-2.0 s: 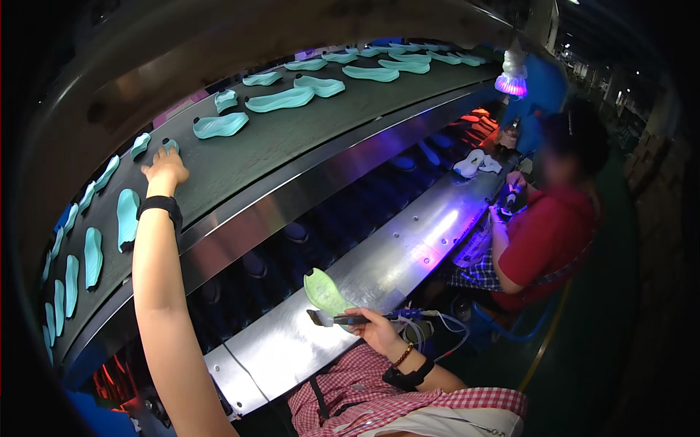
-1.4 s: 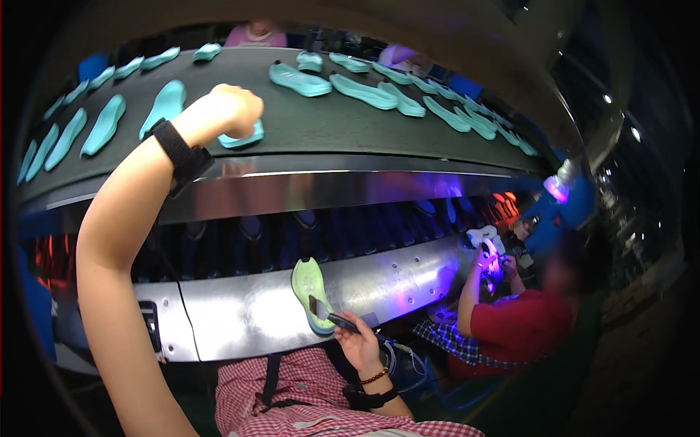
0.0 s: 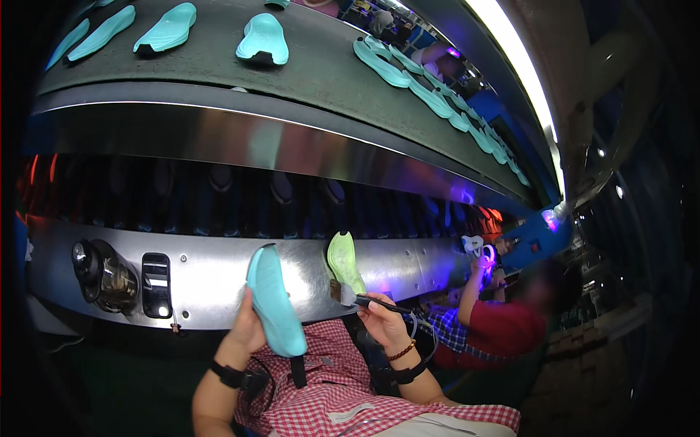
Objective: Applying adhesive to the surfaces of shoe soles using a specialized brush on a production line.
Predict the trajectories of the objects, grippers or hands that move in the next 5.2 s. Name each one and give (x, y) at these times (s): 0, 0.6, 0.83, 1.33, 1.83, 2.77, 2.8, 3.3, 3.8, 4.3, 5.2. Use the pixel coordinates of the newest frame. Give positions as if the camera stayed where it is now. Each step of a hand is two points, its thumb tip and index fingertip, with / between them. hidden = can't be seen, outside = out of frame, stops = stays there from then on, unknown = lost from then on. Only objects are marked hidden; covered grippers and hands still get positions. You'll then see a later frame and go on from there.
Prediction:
turquoise shoe sole with black toe tip: (275, 302) (312, 318) (323, 320) (336, 313) (312, 299) (300, 291) (299, 294) (309, 278) (349, 266) (374, 304) (326, 301)
black adhesive brush with feed tube: (366, 300) (354, 316) (360, 318) (373, 295) (360, 319) (391, 334) (392, 342) (387, 321) (384, 337) (413, 336) (426, 336)
left hand: (247, 287)/(282, 288) (275, 298)/(313, 295) (285, 296)/(325, 294) (301, 288)/(345, 289) (275, 279)/(313, 273) (246, 286)/(310, 258) (243, 288)/(308, 257) (246, 278)/(319, 247) (321, 287)/(357, 281) (351, 301)/(356, 300) (285, 265)/(329, 275)
right hand: (373, 306)/(369, 295) (361, 320)/(357, 307) (365, 322)/(360, 311) (372, 297)/(366, 286) (351, 326)/(345, 313) (384, 344)/(380, 335) (383, 352)/(380, 344) (382, 333)/(376, 321) (379, 346)/(374, 334) (411, 346)/(406, 341) (420, 347)/(420, 336)

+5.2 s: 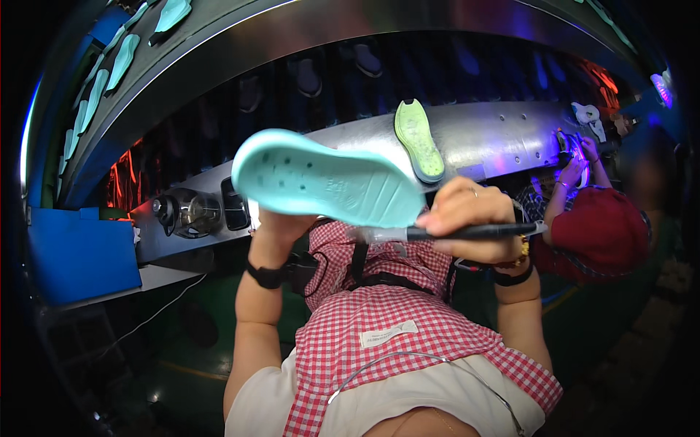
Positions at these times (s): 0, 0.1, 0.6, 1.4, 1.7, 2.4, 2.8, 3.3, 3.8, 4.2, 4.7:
turquoise shoe sole with black toe tip: (328, 182) (332, 191) (323, 181) (306, 153) (314, 139) (316, 118) (362, 127) (378, 189) (370, 154) (334, 110) outside
black adhesive brush with feed tube: (440, 233) (416, 204) (415, 237) (409, 193) (398, 222) (401, 197) (418, 220) (445, 234) (429, 153) (448, 172) (453, 166)
left hand: (271, 155)/(331, 153) (274, 155)/(355, 143) (252, 164)/(319, 132) (244, 153)/(302, 120) (274, 170)/(321, 131) (271, 151)/(324, 122) (294, 136)/(343, 125) (353, 171)/(371, 169) (343, 152)/(370, 140) (290, 117)/(319, 95) outside
right hand: (433, 248)/(424, 232) (412, 217)/(405, 196) (405, 245)/(395, 230) (409, 203)/(398, 192) (393, 232)/(383, 215) (399, 207)/(390, 187) (414, 242)/(403, 231) (443, 235)/(425, 236) (426, 160)/(418, 150) (453, 179)/(446, 165) (461, 168)/(454, 160)

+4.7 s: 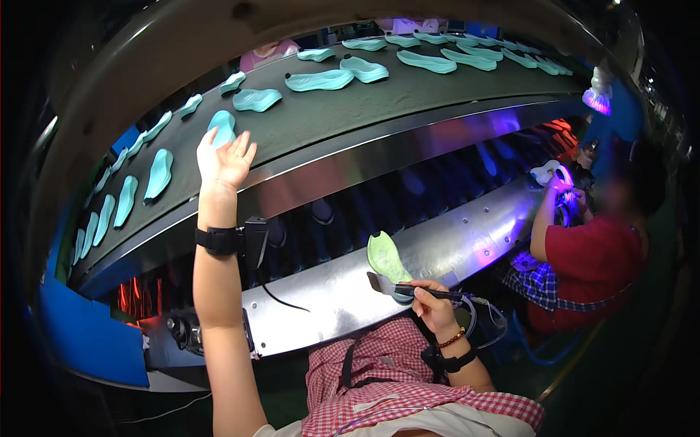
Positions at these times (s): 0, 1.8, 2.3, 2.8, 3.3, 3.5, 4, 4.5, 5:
turquoise shoe sole with black toe tip: (222, 129) (198, 157) stops
turquoise shoe sole with black toe tip: (257, 99) (282, 209) (316, 318) (305, 315) (316, 326) (312, 319) (273, 311) (289, 288) (344, 321)
black adhesive brush with feed tube: (411, 291) (418, 278) (360, 298) (334, 334) (344, 335) (342, 326) (357, 323) (349, 341) (364, 346)
left hand: (209, 130)/(233, 136) (243, 256)/(255, 247) (278, 320)/(320, 302) (270, 314)/(299, 294) (276, 309)/(318, 296) (267, 311)/(309, 291) (226, 322)/(267, 284) (267, 313)/(303, 295) (305, 318)/(333, 315)
right hand: (418, 290)/(411, 285) (422, 279)/(420, 272) (363, 298)/(358, 290) (329, 341)/(323, 332) (339, 347)/(330, 338) (339, 333)/(331, 323) (352, 333)/(343, 322) (344, 349)/(335, 339) (363, 358)/(350, 352)

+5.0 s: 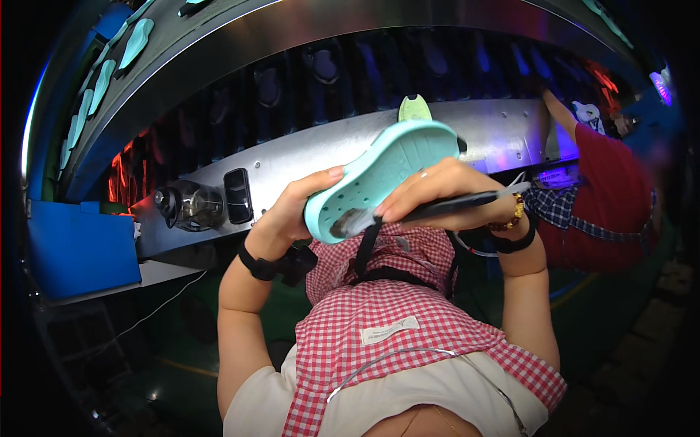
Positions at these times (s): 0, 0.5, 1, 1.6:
turquoise shoe sole with black toe tip: (383, 178) (353, 183) (332, 191) (307, 172)
black adhesive brush with feed tube: (416, 211) (432, 191) (399, 184) (394, 222)
left hand: (334, 168)/(365, 170) (292, 178)/(326, 180) (281, 161)/(346, 145) (239, 173)/(301, 127)
right hand: (410, 228)/(397, 218) (428, 209)/(415, 196) (391, 195)/(382, 182) (381, 239)/(368, 223)

